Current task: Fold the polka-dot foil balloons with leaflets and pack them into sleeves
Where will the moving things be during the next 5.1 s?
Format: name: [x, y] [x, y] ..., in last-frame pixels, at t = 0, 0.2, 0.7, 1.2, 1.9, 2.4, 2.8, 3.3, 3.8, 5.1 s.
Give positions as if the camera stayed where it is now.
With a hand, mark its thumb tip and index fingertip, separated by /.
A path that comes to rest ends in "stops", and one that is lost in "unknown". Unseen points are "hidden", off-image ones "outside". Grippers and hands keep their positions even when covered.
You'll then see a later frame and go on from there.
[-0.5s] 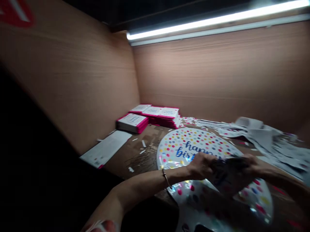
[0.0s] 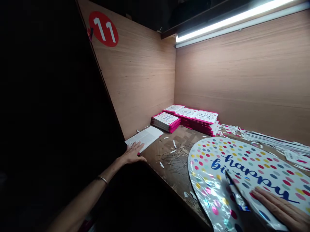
white and pink packaging sleeve: [144, 138] [145, 139] [195, 155] outside [247, 194] [258, 201] [263, 207] [266, 208] [267, 210] [279, 222]
left hand: [146, 160]/[145, 144] [141, 159]/[143, 147] [162, 160]/[173, 158] outside outside/[268, 218] outside outside outside outside outside

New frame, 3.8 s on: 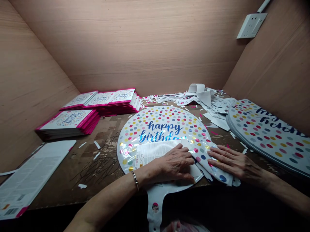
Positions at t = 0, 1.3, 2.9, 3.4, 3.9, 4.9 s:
polka-dot foil balloon: [212, 164] [215, 187] hidden hidden hidden hidden
white and pink packaging sleeve: [165, 161] [169, 164] [161, 156] [166, 162] [186, 158] [183, 156]
left hand: [195, 184]/[186, 170] [198, 204]/[193, 187] [154, 156]/[154, 142] [163, 156]/[162, 141] [197, 168]/[188, 147] [201, 170]/[196, 152]
right hand: [223, 167]/[209, 163] [220, 189]/[206, 188] unknown

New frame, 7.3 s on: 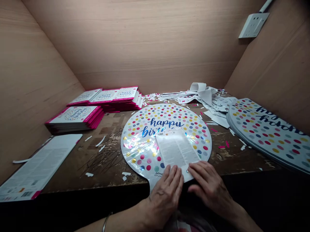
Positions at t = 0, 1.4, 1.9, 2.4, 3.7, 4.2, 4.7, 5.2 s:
white and pink packaging sleeve: [177, 153] [155, 199] [151, 202] [153, 203] [146, 127] [102, 95] stops
left hand: [180, 195]/[186, 177] [161, 150]/[161, 149] [160, 154]/[161, 155] [159, 155]/[160, 156] [134, 158]/[137, 145] [101, 100]/[101, 100] [143, 130]/[145, 125] [159, 155]/[164, 148]
right hand: [191, 181]/[187, 170] [174, 159]/[166, 156] [171, 159]/[161, 157] [174, 166]/[166, 159] [162, 128]/[165, 129] unknown

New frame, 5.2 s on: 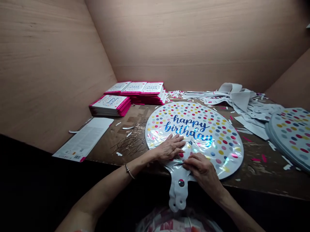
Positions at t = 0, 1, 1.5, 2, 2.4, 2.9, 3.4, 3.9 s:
polka-dot foil balloon: [191, 137] [191, 135] [194, 122] [192, 120] [193, 126] [195, 121] [192, 124] [190, 124]
left hand: [183, 150]/[187, 145] [154, 142]/[162, 141] [164, 103]/[161, 107] [167, 105]/[159, 109] [160, 108]/[159, 112] [164, 112]/[159, 114] [159, 107]/[157, 106] [154, 114]/[155, 115]
right hand: [185, 163]/[184, 166] [231, 162]/[217, 157] [220, 120]/[220, 127] unknown

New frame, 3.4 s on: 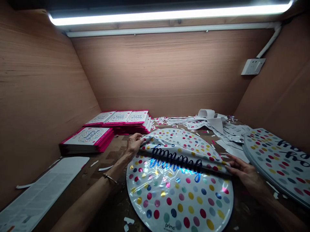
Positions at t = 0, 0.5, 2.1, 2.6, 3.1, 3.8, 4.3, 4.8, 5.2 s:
polka-dot foil balloon: [180, 155] [179, 154] [202, 158] [216, 194] [190, 179] [187, 177] [184, 174] [192, 183] [190, 192]
left hand: [145, 139]/[143, 138] [140, 146]/[142, 147] [152, 140]/[150, 139] outside/[229, 226] [183, 192]/[179, 190] [181, 195]/[178, 189] [166, 185]/[159, 181] [184, 198]/[183, 174] [185, 215]/[184, 177]
right hand: [227, 165]/[225, 154] [220, 158]/[216, 154] [272, 223]/[251, 207] unknown

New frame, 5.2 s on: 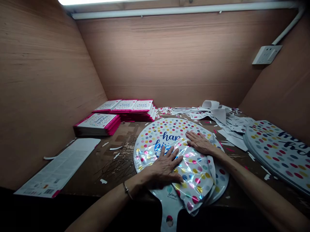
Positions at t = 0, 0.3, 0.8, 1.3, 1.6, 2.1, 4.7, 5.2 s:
polka-dot foil balloon: [189, 171] [189, 171] [186, 164] [180, 157] [181, 156] [182, 145] hidden [224, 154]
white and pink packaging sleeve: [61, 166] [61, 166] [61, 166] [61, 166] [61, 166] [61, 166] [133, 158] [173, 165]
left hand: [184, 184]/[184, 158] [184, 215]/[193, 186] [186, 193]/[190, 193] [166, 159]/[164, 159] [166, 153]/[164, 151] [170, 145]/[173, 143] [100, 195]/[117, 176] [203, 191]/[195, 180]
right hand: [189, 142]/[185, 136] [190, 143]/[186, 136] [191, 142]/[186, 136] [192, 147]/[186, 134] [183, 169]/[170, 163] [186, 152]/[184, 149] unknown

